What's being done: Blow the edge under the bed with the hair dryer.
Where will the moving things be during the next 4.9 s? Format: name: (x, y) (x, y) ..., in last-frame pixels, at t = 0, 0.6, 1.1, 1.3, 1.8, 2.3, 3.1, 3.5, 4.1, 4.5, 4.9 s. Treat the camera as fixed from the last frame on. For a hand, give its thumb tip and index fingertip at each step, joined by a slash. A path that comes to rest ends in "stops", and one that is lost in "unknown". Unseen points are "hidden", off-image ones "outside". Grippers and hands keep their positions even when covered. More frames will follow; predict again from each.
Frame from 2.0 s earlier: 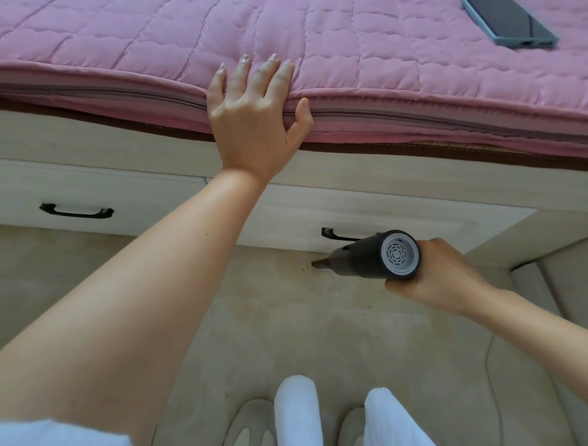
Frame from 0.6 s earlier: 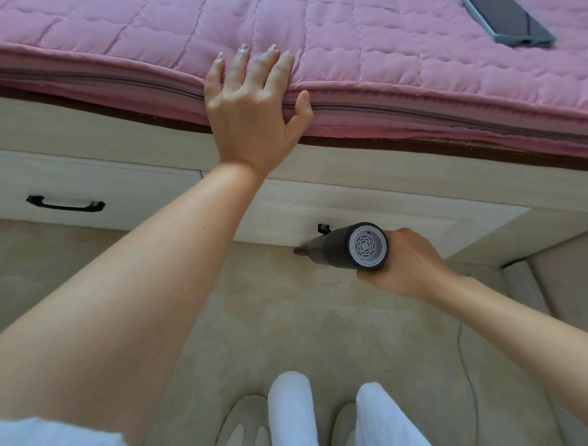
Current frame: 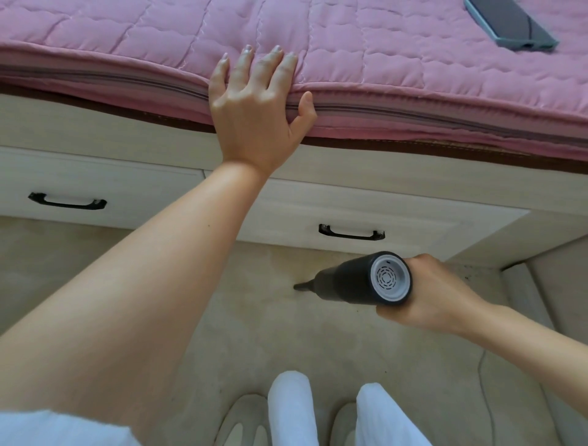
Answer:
black hair-dryer-shaped handheld blower: (360, 280) (337, 250) (371, 272) (389, 286) (414, 320) (421, 333) (437, 299) (431, 288) (416, 279) (413, 272) (400, 263)
left hand: (296, 87)/(282, 55) (293, 87)/(279, 55) (293, 83)/(283, 53) (297, 81)/(295, 53) (399, 92)/(391, 59) (392, 99)/(387, 66) stops
right hand: (382, 305)/(394, 294) (351, 271)/(358, 256) (390, 298)/(403, 287) (411, 313)/(422, 303) (447, 346)/(463, 328) (459, 356)/(478, 337) (470, 322)/(473, 307) (458, 311)/(477, 298) (440, 304)/(454, 294) (436, 298)/(454, 289) (416, 291)/(423, 282)

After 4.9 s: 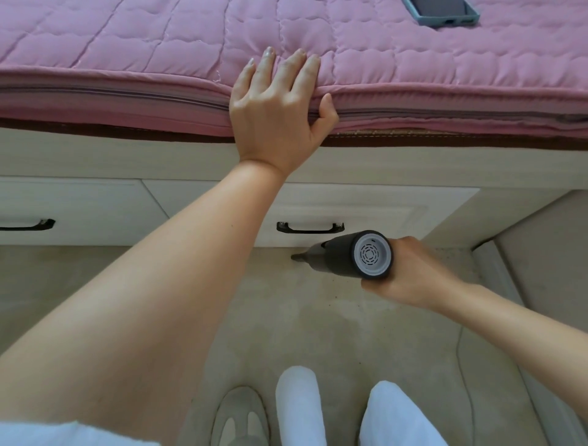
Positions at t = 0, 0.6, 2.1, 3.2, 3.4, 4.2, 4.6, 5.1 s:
black hair-dryer-shaped handheld blower: (347, 255) (371, 249) (403, 253) (414, 263) (408, 267) (390, 275) (418, 296) (415, 299)
left hand: (314, 91)/(305, 58) (314, 90)/(305, 58) (314, 89)/(305, 56) (313, 89)/(306, 55) (313, 87)/(306, 55) (313, 86)/(304, 56) (320, 81)/(305, 53) (324, 82)/(305, 51)
right hand: (365, 281)/(368, 272) (389, 275)/(397, 265) (417, 283)/(436, 280) (432, 294)/(450, 290) (427, 301)/(442, 294) (414, 303)/(435, 296) (447, 323)/(466, 312) (448, 324)/(453, 308)

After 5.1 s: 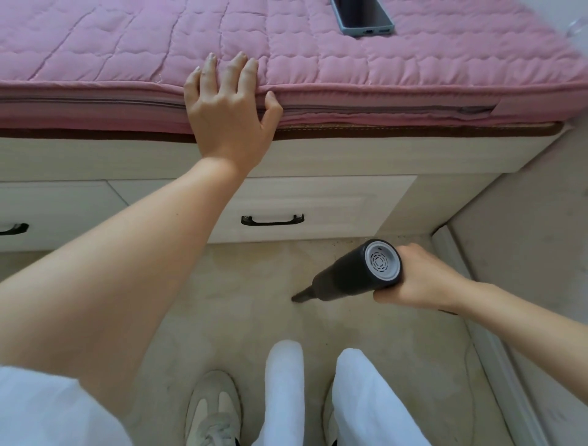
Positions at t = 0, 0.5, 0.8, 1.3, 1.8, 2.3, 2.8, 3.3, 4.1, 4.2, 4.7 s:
black hair-dryer-shaped handheld blower: (354, 273) (361, 280) (366, 258) (382, 282) (387, 245) (394, 261) (388, 251) (408, 248) (397, 237) (392, 238) (361, 236)
left hand: (259, 86)/(242, 61) (308, 95)/(294, 68) (308, 95)/(294, 69) (316, 91)/(301, 63) (343, 102)/(327, 62) (339, 105)/(323, 69) (338, 91)/(322, 69) (334, 98)/(322, 71) stops
right hand: (381, 293)/(384, 278) (394, 295)/(399, 279) (394, 278)/(397, 264) (418, 290)/(410, 277) (414, 261)/(419, 248) (422, 274)/(426, 262) (415, 266)/(422, 255) (435, 265)/(437, 250) (417, 254)/(416, 239) (409, 254)/(405, 239) (372, 251)/(360, 226)

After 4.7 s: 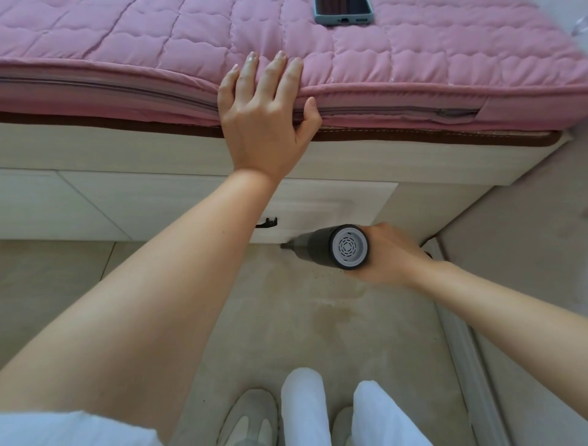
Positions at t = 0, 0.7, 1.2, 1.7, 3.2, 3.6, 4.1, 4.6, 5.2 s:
black hair-dryer-shaped handheld blower: (329, 246) (385, 235) (375, 237) (359, 243) (360, 238) (371, 256) (353, 242) (373, 245) (393, 277)
right hand: (338, 264)/(329, 235) (404, 257)/(401, 238) (391, 257)/(390, 238) (374, 262)/(372, 243) (380, 260)/(389, 251) (397, 275)/(401, 262) (372, 262)/(380, 252) (392, 267)/(401, 259) (420, 299)/(429, 285)

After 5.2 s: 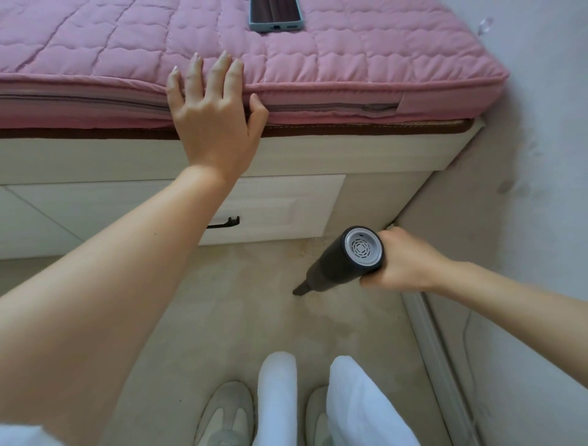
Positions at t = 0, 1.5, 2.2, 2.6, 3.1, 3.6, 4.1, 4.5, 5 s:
black hair-dryer-shaped handheld blower: (342, 260) (370, 266) (351, 248) (348, 242) (356, 246) (378, 245) (396, 239) (410, 236) (431, 235)
left hand: (240, 91)/(225, 64) (310, 93)/(295, 60) stops
right hand: (366, 277)/(373, 264) (398, 284)/(410, 272) (373, 270)/(381, 261) (364, 265)/(370, 257) (353, 269)/(358, 267) (373, 267)/(379, 266) (389, 261)/(396, 254) (403, 257)/(408, 254) (423, 252)/(431, 261)

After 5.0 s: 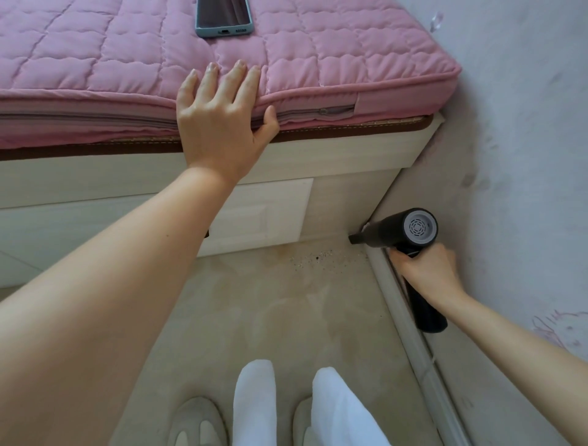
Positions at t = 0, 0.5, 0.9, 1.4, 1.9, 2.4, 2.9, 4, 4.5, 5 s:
black hair-dryer-shaped handheld blower: (401, 233) (406, 235) (402, 231) (405, 244) (401, 240) (384, 242) (370, 242) (345, 245) (330, 247) (331, 254)
right hand: (395, 251)/(403, 259) (400, 253)/(411, 266) (398, 249)/(411, 262) (403, 265)/(415, 275) (396, 261)/(410, 272) (380, 263)/(389, 271) (370, 265)/(383, 274) (347, 269)/(360, 278) (336, 271)/(345, 276) (339, 281)/(351, 284)

